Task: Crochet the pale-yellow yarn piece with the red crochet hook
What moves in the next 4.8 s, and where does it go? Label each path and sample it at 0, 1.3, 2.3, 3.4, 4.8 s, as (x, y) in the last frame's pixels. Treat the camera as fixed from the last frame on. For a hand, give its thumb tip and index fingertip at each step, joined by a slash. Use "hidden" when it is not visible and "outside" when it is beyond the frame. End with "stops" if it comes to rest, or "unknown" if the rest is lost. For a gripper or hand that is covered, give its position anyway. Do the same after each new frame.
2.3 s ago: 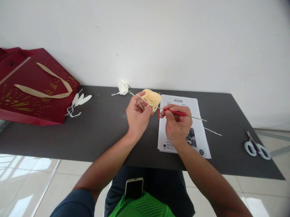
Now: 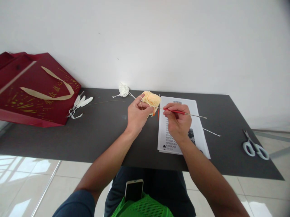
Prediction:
red crochet hook: (177, 111) (170, 107) (169, 111) (178, 107) (176, 108)
pale-yellow crochet piece with orange stitch marker: (153, 110) (152, 110) (152, 111) (153, 111) (147, 115)
left hand: (154, 107)/(145, 94) (156, 107)/(150, 94) (155, 105)/(150, 95) (157, 108)/(150, 95) (150, 115)/(154, 106)
right hand: (166, 110)/(171, 109) (164, 105)/(167, 106) (161, 110)/(162, 106) (169, 106)/(174, 105) (167, 109)/(172, 108)

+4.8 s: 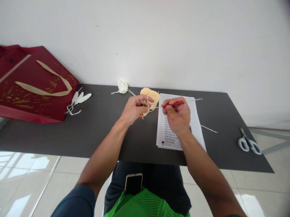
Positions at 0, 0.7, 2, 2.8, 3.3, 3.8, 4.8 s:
red crochet hook: (175, 104) (167, 103) (169, 105) (174, 106) (174, 107) (173, 109) (167, 112)
pale-yellow crochet piece with orange stitch marker: (146, 112) (152, 107) (153, 106) (151, 106) stops
left hand: (149, 111)/(154, 102) (156, 104)/(155, 93) (154, 105)/(147, 88) (151, 105)/(146, 89) (150, 104)/(145, 90) (150, 104)/(145, 90) (152, 101)/(146, 91)
right hand: (166, 105)/(171, 104) (164, 102)/(164, 102) (163, 104)/(167, 103) (167, 104)/(172, 105) (165, 106)/(171, 106) (164, 107)/(170, 107) (158, 111)/(159, 109)

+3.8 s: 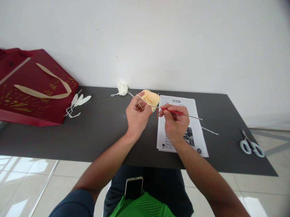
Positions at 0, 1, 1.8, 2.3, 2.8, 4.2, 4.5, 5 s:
red crochet hook: (174, 112) (168, 115) (177, 110) (178, 107) (176, 106) (164, 120) (169, 107) (173, 104)
left hand: (151, 106)/(145, 93) (152, 103)/(146, 94) (153, 108)/(148, 92) (153, 112)/(153, 96) (154, 112)/(154, 101) (153, 102)/(148, 92) (154, 103)/(150, 93) (154, 105)/(152, 94)
right hand: (165, 109)/(170, 109) (158, 114)/(160, 112) (167, 109)/(172, 108) (170, 106)/(175, 106) (170, 106)/(175, 105) (155, 117)/(155, 111) (163, 107)/(163, 104) (169, 103)/(170, 103)

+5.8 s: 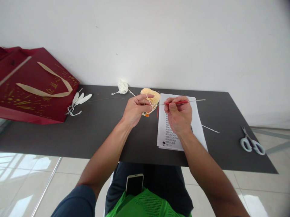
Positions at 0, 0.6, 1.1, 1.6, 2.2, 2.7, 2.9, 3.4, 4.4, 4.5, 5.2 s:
red crochet hook: (177, 102) (175, 104) (173, 104) (171, 105) (171, 105) (170, 102) (168, 104) (169, 106) (176, 104) (176, 105) (177, 108)
pale-yellow crochet piece with orange stitch marker: (149, 111) (146, 114) (145, 115) (145, 114) (144, 114) (152, 108) stops
left hand: (154, 109)/(154, 97) (150, 115)/(154, 108) (150, 116)/(151, 111) (147, 115)/(152, 110) (146, 114)/(152, 111) (155, 105)/(154, 91) (155, 104)/(152, 89) (157, 106)/(152, 94) (154, 106)/(151, 96) stops
right hand: (171, 102)/(174, 102) (167, 105)/(171, 104) (169, 104)/(171, 104) (168, 103)/(169, 103) (169, 105)/(169, 105) (170, 100)/(169, 101) (166, 102)/(166, 102) (162, 104)/(163, 104) (168, 104)/(171, 103) (168, 104)/(171, 104) (167, 106)/(171, 106)

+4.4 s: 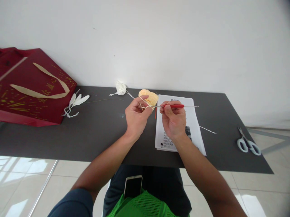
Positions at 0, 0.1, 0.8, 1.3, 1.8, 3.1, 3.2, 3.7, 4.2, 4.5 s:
red crochet hook: (174, 106) (174, 107) (174, 109) (172, 110) (165, 120) (174, 108) (174, 109) (175, 106) (167, 105) (166, 106)
left hand: (152, 108)/(148, 97) (151, 107)/(148, 97) (151, 108)/(147, 97) (150, 106)/(146, 97) (148, 104)/(143, 98) (152, 107)/(149, 95) (150, 107)/(149, 96) (152, 110)/(153, 100) (153, 106)/(150, 103) (153, 107)/(150, 97)
right hand: (166, 105)/(169, 105) (166, 106)/(169, 105) (164, 108)/(168, 107) (161, 110)/(166, 108) (154, 116)/(155, 113) (163, 107)/(169, 106) (163, 108)/(169, 107) (168, 105)/(172, 105) (163, 104)/(165, 104) (160, 105)/(161, 104)

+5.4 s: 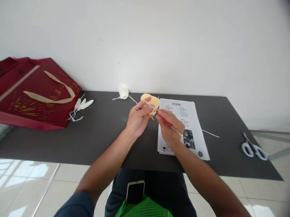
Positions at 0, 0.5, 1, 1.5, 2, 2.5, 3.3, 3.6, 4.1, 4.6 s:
red crochet hook: (165, 121) (171, 110) (176, 110) (176, 110) (175, 111) (174, 111) (168, 109) (166, 111) (168, 110) (176, 111)
pale-yellow crochet piece with orange stitch marker: (152, 112) (151, 114) (150, 115) (148, 116) (148, 118) (147, 118) (153, 112) stops
left hand: (154, 107)/(151, 98) (155, 110)/(152, 100) (155, 112)/(153, 101) (152, 114)/(154, 107) (150, 118)/(152, 114) (149, 119)/(152, 116) (157, 112)/(157, 108) (157, 112)/(155, 99) (155, 111)/(153, 101) (153, 111)/(152, 101)
right hand: (156, 118)/(157, 113) (165, 110)/(167, 108) (167, 110)/(172, 109) (167, 110)/(171, 110) (166, 113)/(171, 112) (169, 113)/(171, 112) (164, 108)/(164, 107) (162, 110)/(163, 109) (163, 109)/(165, 109) (169, 110)/(172, 110)

